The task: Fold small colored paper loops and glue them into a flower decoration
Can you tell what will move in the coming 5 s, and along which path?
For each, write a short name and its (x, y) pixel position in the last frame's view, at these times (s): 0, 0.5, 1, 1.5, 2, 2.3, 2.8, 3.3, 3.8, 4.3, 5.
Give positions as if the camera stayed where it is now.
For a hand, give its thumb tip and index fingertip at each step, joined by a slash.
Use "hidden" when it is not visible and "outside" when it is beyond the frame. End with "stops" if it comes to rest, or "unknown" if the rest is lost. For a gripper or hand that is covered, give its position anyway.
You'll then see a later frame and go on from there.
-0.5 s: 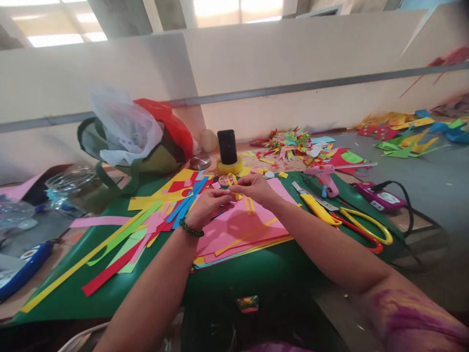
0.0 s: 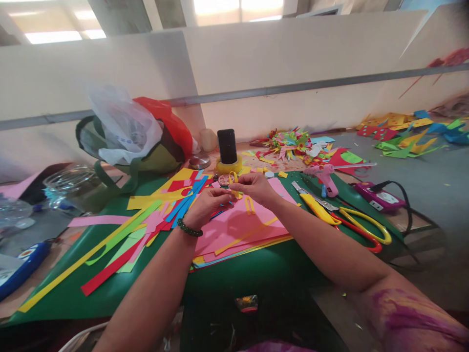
yellow paper strip loop: (234, 181) (233, 181) (233, 181) (234, 181) (232, 184) (234, 186) (234, 189) (232, 182) (233, 183) (230, 178) (228, 189)
left hand: (237, 197)/(237, 199) (238, 196)/(237, 197) (236, 197)/(237, 199) (242, 197)/(239, 199) (237, 196)/(235, 200) (235, 196)/(235, 201) (234, 197)/(233, 205) (240, 196)/(236, 200) (240, 197)/(235, 202) (240, 191)/(236, 196) (233, 190)/(230, 192)
right hand: (227, 186)/(238, 191) (226, 184)/(238, 191) (226, 184)/(239, 191) (226, 183)/(236, 191) (232, 178)/(231, 174) (234, 177)/(235, 182) (230, 182)/(231, 184) (253, 148)/(240, 163) (238, 164)/(237, 173) (228, 185)/(231, 189) (235, 185)/(225, 188)

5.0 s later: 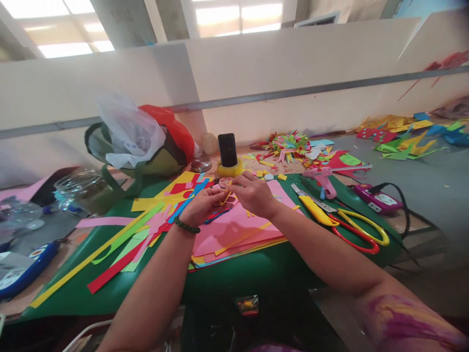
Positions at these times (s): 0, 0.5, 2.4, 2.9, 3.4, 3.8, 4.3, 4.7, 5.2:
yellow paper strip loop: (228, 192) (238, 207) (240, 227) (241, 229) (240, 229) (240, 228) (241, 227) (239, 204) (237, 192)
pink hot glue gun: (322, 179) (322, 179) (273, 218) (266, 223) (264, 221) (266, 219) (290, 195) (325, 169) (314, 178)
left hand: (232, 192)/(230, 194) (241, 211)/(236, 216) (234, 228)/(233, 229) (232, 227)/(232, 229) (232, 228)/(232, 229) (232, 228)/(232, 228) (233, 228)/(232, 229) (238, 207)/(228, 211) (236, 192)/(227, 199)
right hand: (235, 187)/(226, 190) (244, 174)/(246, 180) (272, 228)/(285, 241) (267, 234)/(282, 241) (265, 233)/(282, 238) (266, 233)/(275, 238) (283, 210)/(285, 210) (315, 177)/(323, 182) (314, 187)/(330, 196)

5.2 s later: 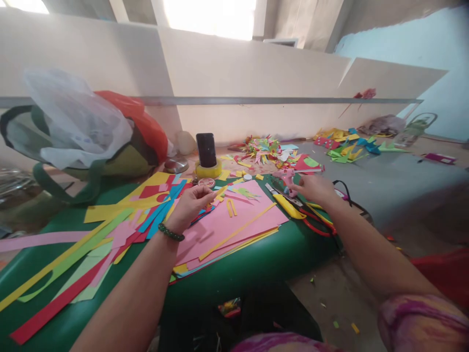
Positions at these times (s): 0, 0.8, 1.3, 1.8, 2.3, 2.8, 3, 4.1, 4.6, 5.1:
yellow paper strip loop: (221, 193) (230, 200) (231, 205) stops
left hand: (220, 193)/(211, 200) (230, 198)/(228, 199) (234, 202)/(229, 206) (235, 204)/(231, 207) (236, 204)/(231, 207) (237, 204)/(229, 206) (237, 205)/(229, 207) (237, 205)/(230, 207) (235, 205)/(235, 205) (234, 206)/(236, 205)
right hand: (287, 186)/(299, 193) (234, 192)/(237, 195) (233, 192)/(238, 196) (231, 194)/(237, 198) (234, 192)/(239, 190) (231, 202)/(240, 196) stops

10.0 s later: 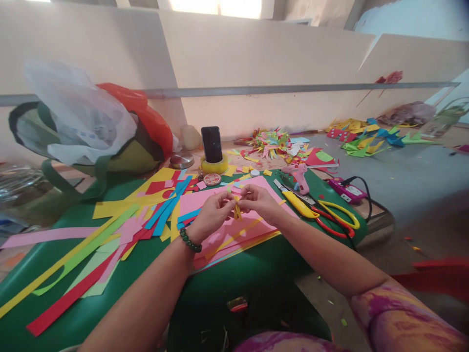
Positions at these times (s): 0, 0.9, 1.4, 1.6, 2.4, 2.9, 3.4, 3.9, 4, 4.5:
yellow paper strip loop: (237, 206) (238, 206) (237, 205) (237, 204) (238, 199) (236, 200) (221, 220) stops
left hand: (245, 199)/(237, 206) (244, 206)/(239, 212) (244, 206)/(239, 211) (245, 205)/(239, 210) (241, 202)/(238, 200) (239, 206)/(235, 209) (226, 215)/(223, 215) (222, 203)/(232, 194) (225, 207)/(235, 191) (239, 205)/(235, 209)
right hand: (234, 204)/(242, 197) (241, 195)/(249, 191) (239, 198)/(248, 190) (238, 198)/(246, 190) (241, 198)/(247, 189) (239, 200)/(244, 192) (240, 208)/(242, 203) (246, 207)/(244, 210) stops

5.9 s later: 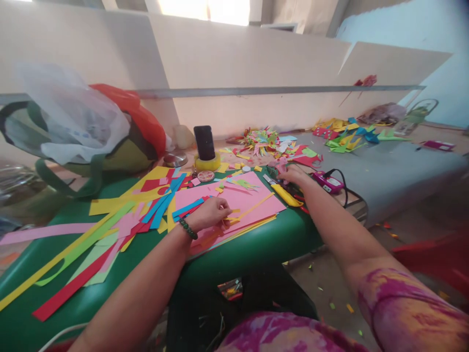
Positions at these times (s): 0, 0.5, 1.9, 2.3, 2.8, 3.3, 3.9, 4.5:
pink hot glue gun: (281, 168) (272, 178) (249, 203) (249, 202) (276, 167) (278, 164) (274, 165) (274, 165)
yellow paper strip loop: (234, 211) (231, 217) (230, 216) (230, 215) (229, 201) (222, 183) stops
left hand: (234, 213)/(229, 216) (226, 218)/(225, 222) (227, 219)/(225, 223) (228, 219)/(225, 225) (235, 208)/(224, 210) (223, 186)/(216, 190) (225, 186)/(220, 190) (227, 186)/(221, 191)
right hand: (279, 176)/(283, 180) (272, 188)/(278, 190) (252, 215)/(265, 215) (253, 215)/(267, 215) (272, 177)/(274, 187) (271, 169)/(275, 176) (254, 181)/(258, 183) (227, 190)/(230, 184)

